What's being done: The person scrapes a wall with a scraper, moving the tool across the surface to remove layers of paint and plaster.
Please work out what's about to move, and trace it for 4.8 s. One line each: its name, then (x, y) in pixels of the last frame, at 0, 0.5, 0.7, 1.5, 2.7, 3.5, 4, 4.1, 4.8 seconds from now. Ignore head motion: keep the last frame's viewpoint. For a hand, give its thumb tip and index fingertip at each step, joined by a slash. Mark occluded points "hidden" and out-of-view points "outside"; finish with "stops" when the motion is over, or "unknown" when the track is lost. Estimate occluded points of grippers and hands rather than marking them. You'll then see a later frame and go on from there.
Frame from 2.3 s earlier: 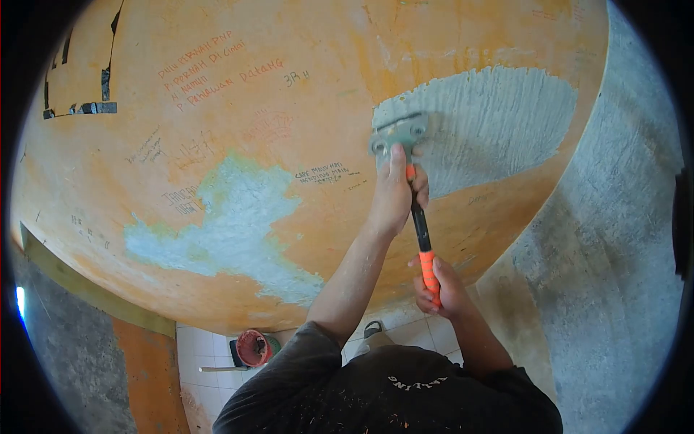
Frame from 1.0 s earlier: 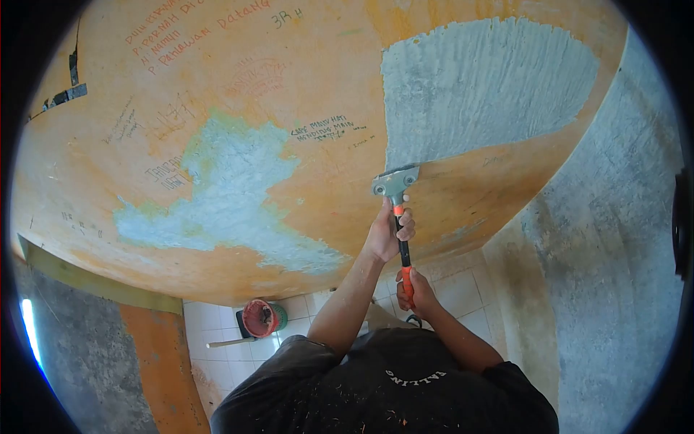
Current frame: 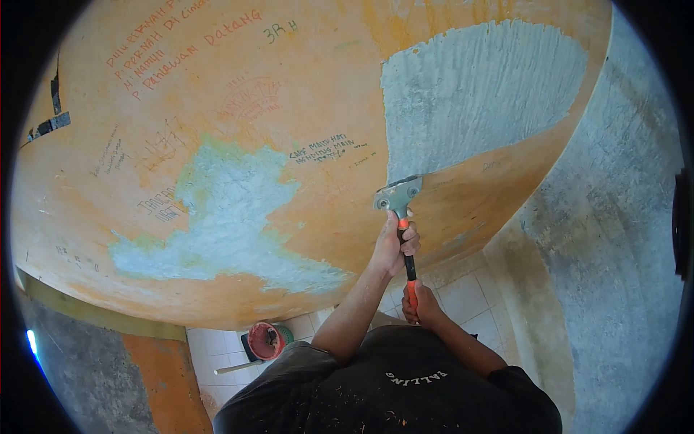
wall scraper with orange and black handle: (407, 245) (413, 230) (414, 227) (423, 205) (431, 172) (415, 177) (412, 266) (409, 270) (397, 257)
left hand: (388, 210)/(410, 215) (391, 194)/(415, 197) (391, 190)/(418, 193) (392, 163)/(423, 163) (387, 109)/(428, 112) (382, 108)/(421, 116) (386, 229)/(410, 232) (386, 236)/(409, 238) (384, 218)/(406, 226)
right hand: (419, 278)/(407, 299) (427, 268)/(416, 291) (431, 266)/(420, 290) (446, 253)/(436, 283) (456, 227)/(435, 263) (437, 231)/(410, 267) (431, 301)/(418, 315) (429, 301)/(416, 316) (408, 293)/(393, 310)

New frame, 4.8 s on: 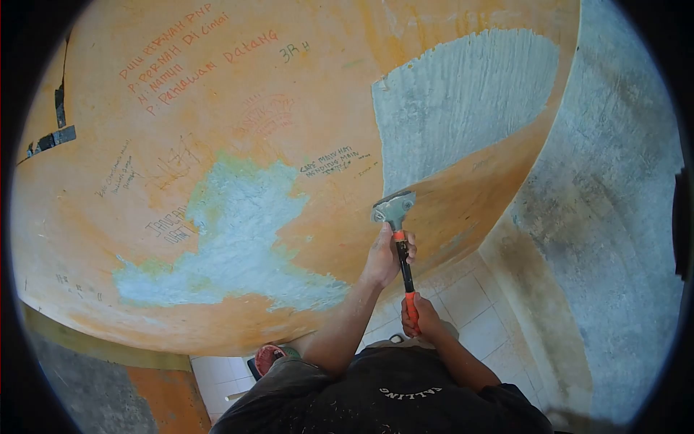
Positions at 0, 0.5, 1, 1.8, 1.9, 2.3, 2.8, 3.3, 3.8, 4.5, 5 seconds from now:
wall scraper with orange and black handle: (403, 259) (400, 257) (407, 255) (408, 252) (408, 251) (411, 245) (413, 239) (416, 221) (420, 211) (425, 186) (429, 173)
right hand: (418, 293)/(405, 311) (414, 291)/(397, 303) (422, 287)/(411, 299) (420, 284)/(413, 297) (420, 283)/(414, 296) (423, 279)/(417, 293) (428, 273)/(423, 288) (433, 265)/(429, 282) (439, 259)/(436, 278) (445, 239)/(440, 261) (452, 225)/(444, 249)

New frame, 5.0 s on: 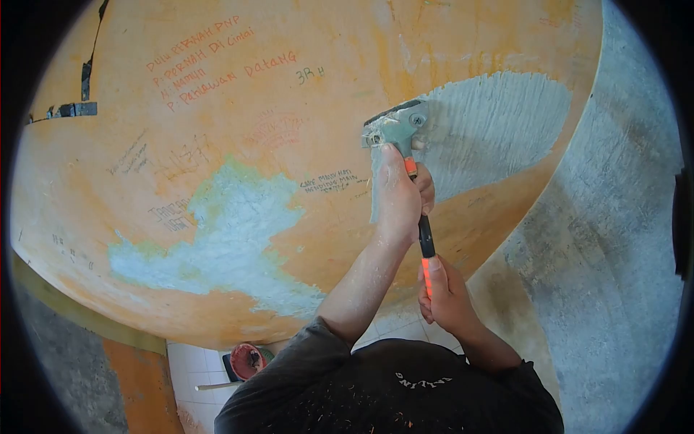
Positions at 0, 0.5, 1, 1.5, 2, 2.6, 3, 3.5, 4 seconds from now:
wall scraper with orange and black handle: (420, 206) (414, 247) (402, 266) (394, 277) (390, 280) (388, 280) (387, 280) (390, 271) (392, 266)
left hand: (384, 145)/(418, 161) (393, 200)/(420, 200) (379, 232)/(403, 230) (365, 241)/(401, 242) (362, 243)/(393, 261) (360, 242)/(391, 261) (360, 241)/(389, 263) (363, 234)/(393, 255) (363, 227)/(395, 247)
right hand: (434, 258)/(424, 279) (435, 297)/(405, 294) (420, 303)/(400, 303) (406, 310)/(392, 319) (403, 312)/(390, 323) (399, 313)/(386, 323) (395, 312)/(384, 326) (399, 303)/(390, 322) (402, 299)/(391, 320)

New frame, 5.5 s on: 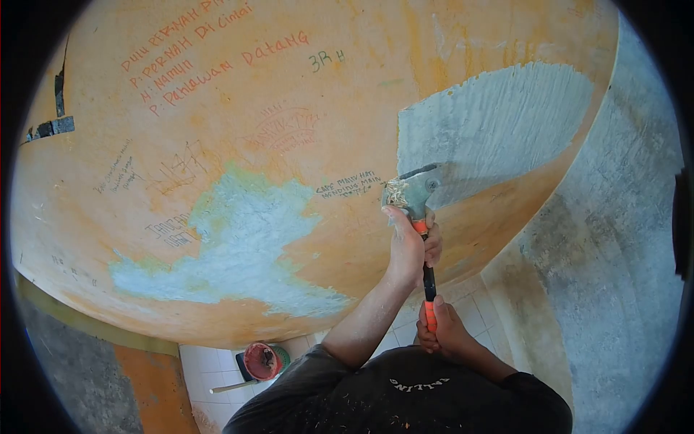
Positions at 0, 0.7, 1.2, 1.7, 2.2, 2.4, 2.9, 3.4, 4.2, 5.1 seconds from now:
wall scraper with orange and black handle: (425, 250) (434, 235) (441, 220) (437, 218) (432, 227) (432, 225) (441, 225) (444, 222) (461, 210) (451, 223)
right hand: (438, 294)/(425, 324) (449, 282)/(438, 316) (458, 270)/(443, 308) (452, 267)/(433, 307) (446, 267)/(424, 308) (449, 277)/(423, 306) (459, 287)/(423, 284) (463, 280)/(427, 283) (485, 263)/(451, 266) (466, 282)/(438, 271)

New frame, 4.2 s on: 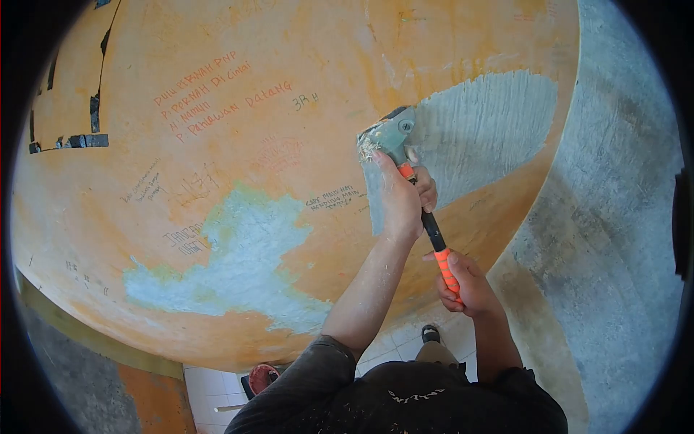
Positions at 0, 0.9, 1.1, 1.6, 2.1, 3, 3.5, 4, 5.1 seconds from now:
wall scraper with orange and black handle: (423, 208) (419, 222) (419, 220) (412, 217) (411, 210) (431, 207) (437, 200) (436, 188) (439, 187)
left hand: (372, 151)/(414, 162) (387, 167)/(421, 185) (383, 165)/(419, 179) (393, 147)/(412, 164) (390, 140)/(408, 160) (410, 141)/(430, 153) (420, 137)/(436, 150) (420, 129)/(433, 143) (426, 130)/(442, 146)
right hand: (452, 253)/(425, 261) (440, 275)/(415, 268) (446, 272)/(420, 268) (436, 269)/(408, 270) (439, 269)/(413, 259) (461, 264)/(431, 252) (463, 258)/(435, 245) (462, 249)/(434, 239) (464, 248)/(438, 238)

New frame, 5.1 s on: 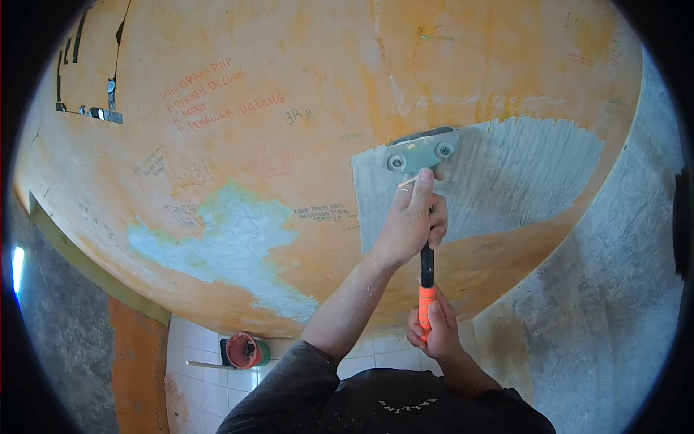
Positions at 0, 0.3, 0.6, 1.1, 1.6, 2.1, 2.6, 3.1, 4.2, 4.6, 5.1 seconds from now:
wall scraper with orange and black handle: (427, 232) (431, 229) (415, 246) (416, 242) (399, 239) (398, 243) (404, 241) (411, 237) (422, 244) (421, 236) (428, 236)
left hand: (425, 171)/(442, 190) (424, 166)/(444, 182) (375, 197)/(408, 198) (368, 192)/(408, 190) (356, 184)/(400, 194) (354, 185)/(397, 200) (361, 185)/(406, 196) (365, 184)/(411, 194) (374, 190)/(419, 197) (372, 184)/(420, 191) (382, 186)/(429, 193)
right hand: (436, 302)/(417, 280) (439, 301)/(425, 277) (433, 312)/(447, 288) (437, 313)/(446, 286) (421, 321)/(433, 295) (412, 326)/(426, 301) (421, 324)/(433, 299) (432, 320)/(443, 295) (444, 320)/(454, 293) stops

